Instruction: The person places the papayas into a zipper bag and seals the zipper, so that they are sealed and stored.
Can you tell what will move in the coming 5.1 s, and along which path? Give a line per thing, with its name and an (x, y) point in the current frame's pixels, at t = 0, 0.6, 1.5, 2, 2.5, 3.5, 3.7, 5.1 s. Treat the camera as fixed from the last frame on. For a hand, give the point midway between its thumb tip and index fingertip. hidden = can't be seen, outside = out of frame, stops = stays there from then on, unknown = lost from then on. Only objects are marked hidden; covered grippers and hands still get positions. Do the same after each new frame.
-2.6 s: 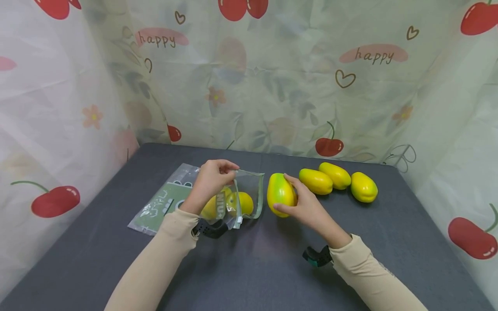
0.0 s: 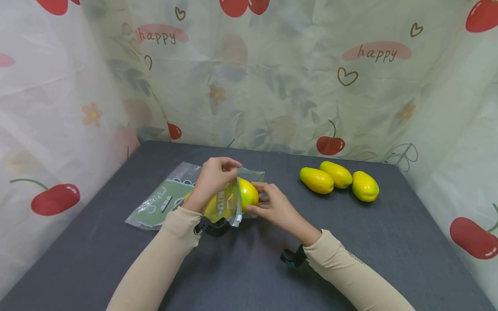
right hand: (249, 194) (246, 199) (245, 205) (244, 205) (248, 204) (304, 168) (311, 168) (311, 177)

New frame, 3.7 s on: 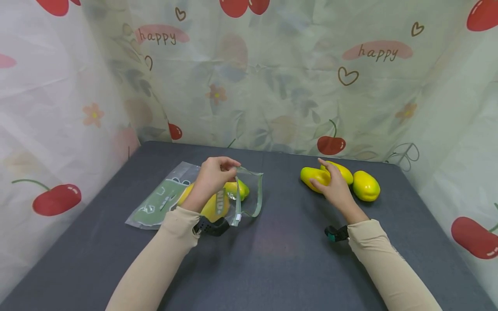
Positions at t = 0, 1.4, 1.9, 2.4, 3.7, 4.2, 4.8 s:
yellow papaya: (316, 180) (314, 180) (304, 179) (292, 182) (269, 204) (265, 210) (260, 209)
right hand: (312, 168) (312, 177) (303, 177) (291, 179) (268, 201) (265, 206) (263, 204)

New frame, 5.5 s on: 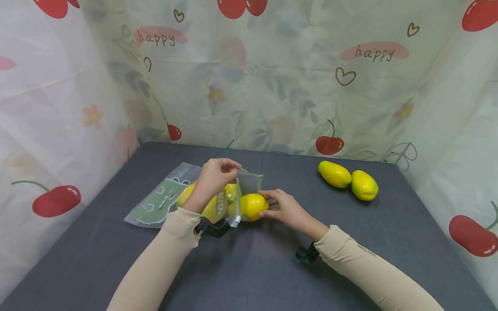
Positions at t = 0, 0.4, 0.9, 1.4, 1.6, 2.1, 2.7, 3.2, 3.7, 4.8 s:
yellow papaya: (250, 207) (244, 206) (238, 206) (230, 209) stops
right hand: (259, 201) (258, 201) (252, 204) (250, 210) (249, 211) (250, 210) (273, 190) (307, 169) (342, 162) (363, 180)

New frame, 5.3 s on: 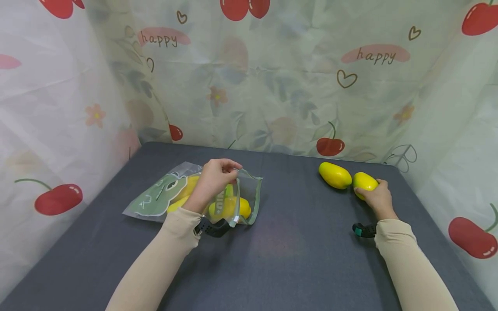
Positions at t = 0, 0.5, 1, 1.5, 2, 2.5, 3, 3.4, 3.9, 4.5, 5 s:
yellow papaya: (366, 186) (368, 184) (363, 174) (343, 170) (316, 178) (294, 188) (278, 206) (269, 212) (264, 209) (254, 209) (246, 206)
right hand: (365, 183) (368, 182) (363, 173) (342, 169) (317, 178) (295, 188) (278, 204) (273, 210) (268, 206) (260, 205) (256, 202)

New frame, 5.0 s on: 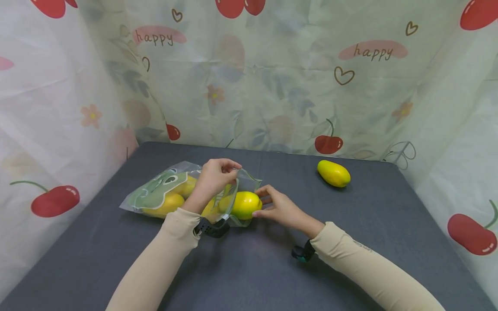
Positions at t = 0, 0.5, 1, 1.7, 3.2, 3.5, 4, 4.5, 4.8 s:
yellow papaya: (244, 206) (234, 204) (228, 208) stops
right hand: (254, 201) (247, 202) (242, 210) (246, 212) (324, 156) (334, 160) (335, 167) (331, 170) (326, 168)

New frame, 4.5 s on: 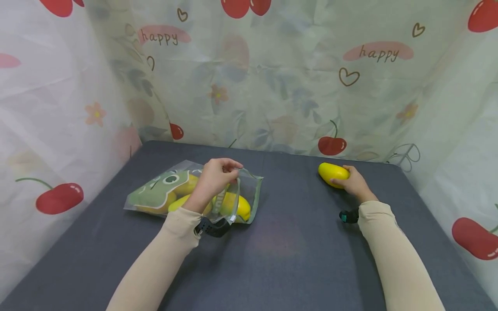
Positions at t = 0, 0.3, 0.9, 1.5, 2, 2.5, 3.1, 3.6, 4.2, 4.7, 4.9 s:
yellow papaya: (335, 175) (329, 173) (315, 162) (300, 166) (284, 180) (273, 199) (268, 207) (259, 203) (246, 201) (240, 196) (238, 195)
right hand: (334, 171) (329, 169) (316, 159) (300, 164) (285, 179) (275, 197) (271, 204) (262, 200) (255, 203) (251, 197) (250, 196)

